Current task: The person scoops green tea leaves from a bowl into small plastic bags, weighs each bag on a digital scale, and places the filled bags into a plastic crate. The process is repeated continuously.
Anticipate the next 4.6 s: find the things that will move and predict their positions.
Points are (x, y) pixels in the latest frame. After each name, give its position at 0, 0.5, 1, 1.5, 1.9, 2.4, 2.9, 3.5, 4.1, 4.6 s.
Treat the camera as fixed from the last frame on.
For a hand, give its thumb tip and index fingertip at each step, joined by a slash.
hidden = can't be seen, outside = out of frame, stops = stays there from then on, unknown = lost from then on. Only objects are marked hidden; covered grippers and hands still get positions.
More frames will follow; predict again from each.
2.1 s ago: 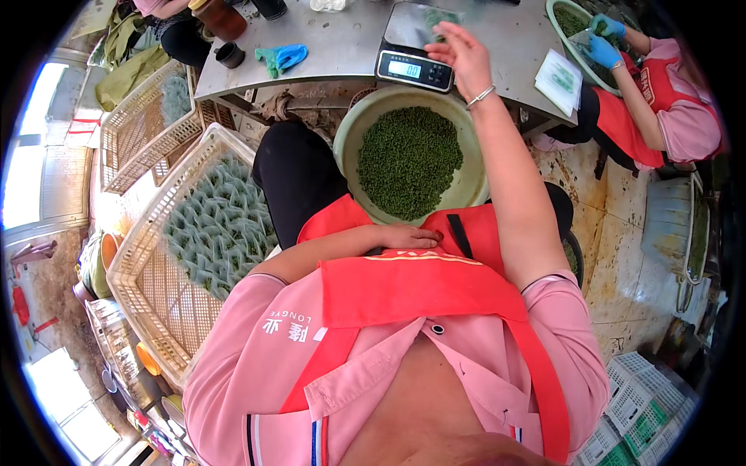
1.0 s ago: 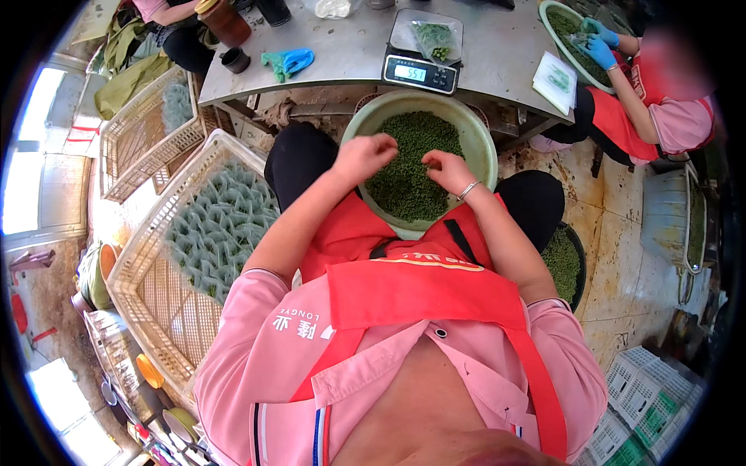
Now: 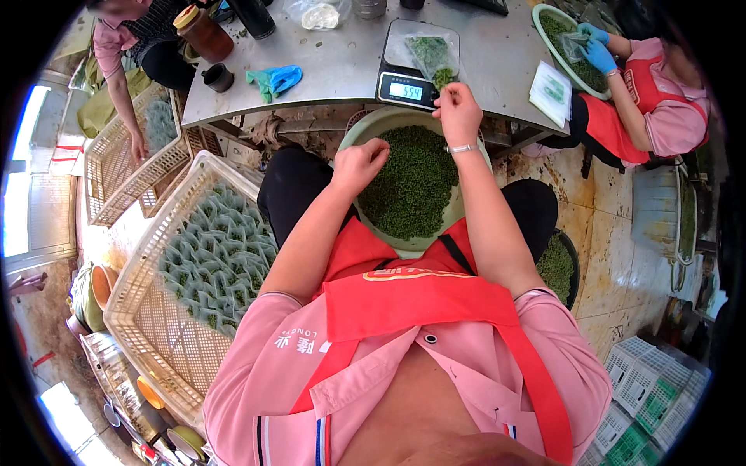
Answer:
left hand: (384, 154)/(383, 145) (402, 167)/(402, 159) (399, 172)/(400, 160) (391, 158)/(391, 156) (396, 163)/(395, 163) (397, 173)/(396, 171) (390, 151)/(393, 151) (390, 157)/(392, 157) (369, 139)/(367, 138) (267, 133)/(260, 120)
right hand: (441, 90)/(443, 93) (424, 151)/(424, 152) (428, 148)/(424, 147) (450, 119)/(447, 109) (441, 117)/(444, 96) (404, 174)/(403, 176) (423, 153)/(414, 155) (400, 159)/(402, 159) (452, 106)/(446, 105) (404, 221)/(403, 219)

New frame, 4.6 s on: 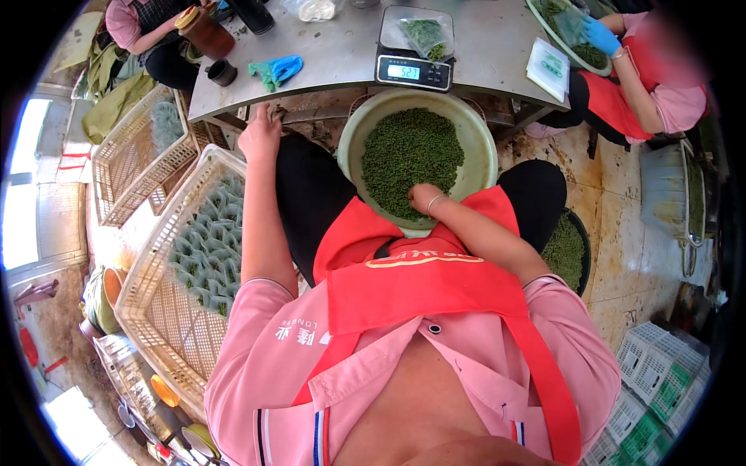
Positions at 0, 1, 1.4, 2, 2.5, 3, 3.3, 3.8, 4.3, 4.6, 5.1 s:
small clear plastic bag of greens: (423, 36) (420, 31) (351, 58) (369, 60) (351, 70) (194, 182) (183, 324) (214, 303) hidden hidden hidden
small clear plastic bag: hidden hidden hidden hidden hidden hidden hidden hidden (468, 100) (405, 153) (401, 148)
left hand: (275, 118)/(267, 105) (318, 75)/(320, 75) (356, 92)/(341, 77) (361, 94)/(351, 69) (343, 77)/(334, 76) (193, 185)/(192, 177) (182, 324)/(189, 332) (220, 297)/(199, 302) (350, 136)/(345, 118) (375, 156)/(382, 155) (408, 165)/(395, 164)
right hand: (413, 203)/(412, 201) (435, 66)/(435, 58) (363, 82)/(363, 80) (368, 94)/(357, 83) (543, 73)/(550, 71) (546, 64)/(553, 68) (541, 58)/(553, 62) (537, 68)/(543, 68) (486, 78)/(473, 79) (429, 131)/(417, 138) (413, 148)/(412, 150)

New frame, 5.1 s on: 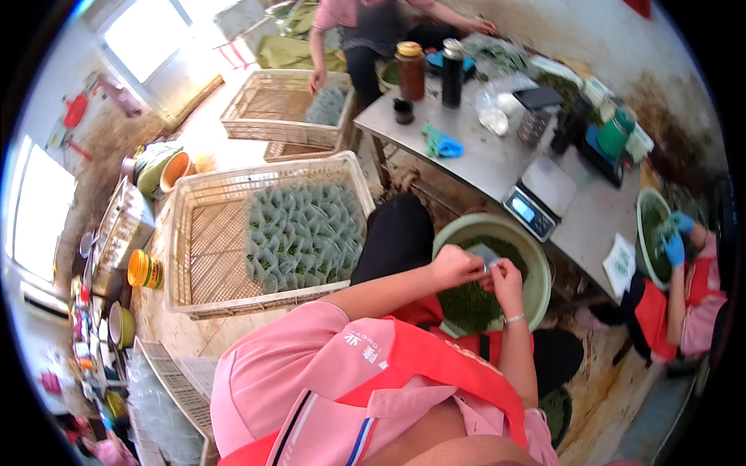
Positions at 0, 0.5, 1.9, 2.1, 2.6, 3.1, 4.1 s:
small clear plastic bag: (483, 260) (471, 260) (476, 225) (471, 228) (479, 242) (484, 256) (481, 268)
left hand: (481, 275)/(471, 269) (468, 271)/(471, 264) (466, 222)/(465, 217) (464, 223)/(463, 219) (473, 239)/(470, 234) (479, 255)/(478, 251) (479, 266)/(477, 259)
right hand: (490, 266)/(488, 267) (477, 278)/(484, 276) (466, 261)/(478, 249) (431, 289)/(434, 273) (499, 264)/(495, 264) (495, 260)/(497, 257) (492, 267)/(486, 268)

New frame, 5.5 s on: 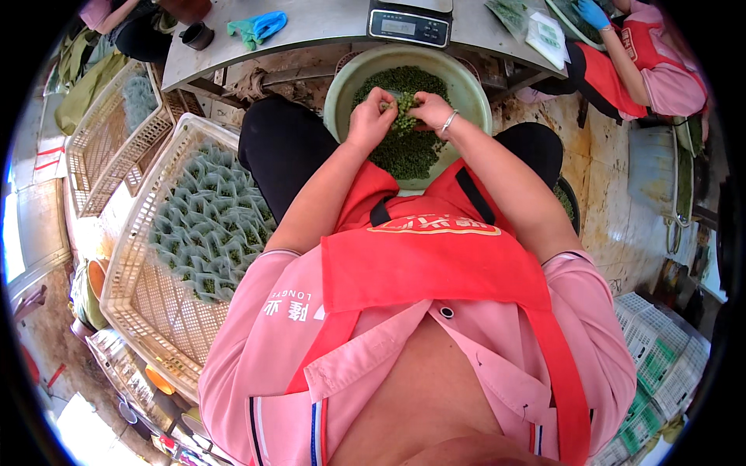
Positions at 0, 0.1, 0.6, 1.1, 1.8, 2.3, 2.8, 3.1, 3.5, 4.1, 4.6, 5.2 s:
small clear plastic bag: (400, 105) (396, 106) (396, 104) (397, 122) (396, 99) (406, 32) outside stops
left hand: (394, 105)/(387, 102) (394, 109)/(387, 107) (388, 98)/(385, 98) (396, 106)/(393, 105) (394, 121)/(383, 89) (362, 90)/(348, 66) (364, 95)/(361, 82) (373, 109)/(372, 100) (398, 131)/(395, 127) (396, 122)/(393, 115) (388, 117)/(386, 112) (388, 110)/(389, 96)
right hand: (404, 113)/(405, 108) (409, 112)/(409, 107) (399, 113)/(397, 96) (414, 138)/(399, 118) (419, 108)/(415, 95) (434, 30)/(425, 25) (387, 130)/(386, 123) (393, 161)/(391, 153) (417, 123)/(415, 115) (429, 36)/(423, 21) (426, 36)/(424, 31) (424, 59)/(427, 61)

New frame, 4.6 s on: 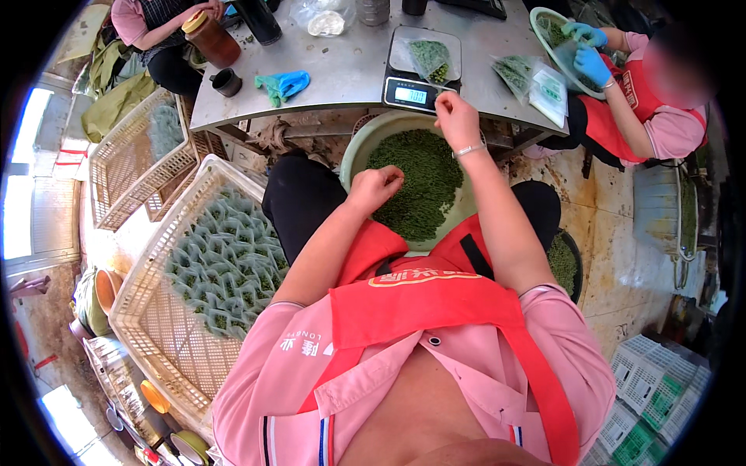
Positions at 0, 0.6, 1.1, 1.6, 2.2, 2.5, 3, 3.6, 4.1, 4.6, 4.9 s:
left hand: (400, 181)/(398, 176) (400, 174)/(402, 161) (407, 181)/(404, 184) (407, 177)/(397, 182) (404, 170)/(404, 154) (404, 166)/(406, 165) (405, 170)/(406, 168) (392, 160)/(393, 157) (401, 179)/(401, 172) (393, 163)/(392, 158) (393, 167)/(393, 161)
right hand: (437, 103)/(436, 98) (435, 127)/(437, 129) (440, 111)/(449, 108) (440, 77)/(447, 75) (415, 164)/(416, 166) (430, 130)/(431, 115) (437, 82)/(431, 63) (411, 227)/(410, 222) (447, 104)/(447, 96) (405, 226)/(406, 225) (413, 213)/(410, 207)

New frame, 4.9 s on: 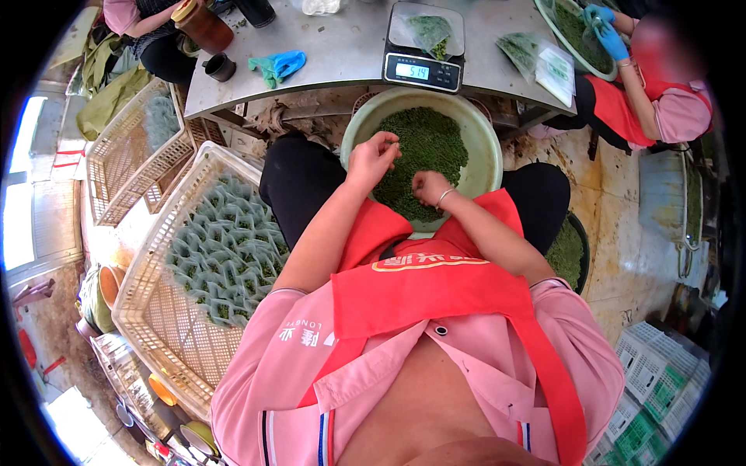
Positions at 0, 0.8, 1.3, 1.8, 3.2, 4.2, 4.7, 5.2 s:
small clear plastic bag: (430, 34) (430, 34) (430, 34) (430, 34) (370, 74) (249, 130) (221, 335) hidden
small clear plastic bag of greens: (519, 52) (519, 52) (519, 52) (519, 52) (519, 52) (414, 31) (417, 37) (417, 37)
left hand: (396, 146)/(395, 140) (407, 150)/(407, 145) (403, 148)/(400, 135) (403, 150)/(401, 139) (364, 97)/(355, 70) (245, 139)/(242, 133) (223, 330)/(223, 337) (221, 277)/(204, 279)
right hand: (418, 193)/(414, 187) (450, 102)/(442, 99) (410, 190)/(407, 188) (421, 189)/(421, 190) (377, 100)/(370, 95) (443, 42)/(430, 28) (409, 186)/(405, 180) (411, 191)/(411, 189)

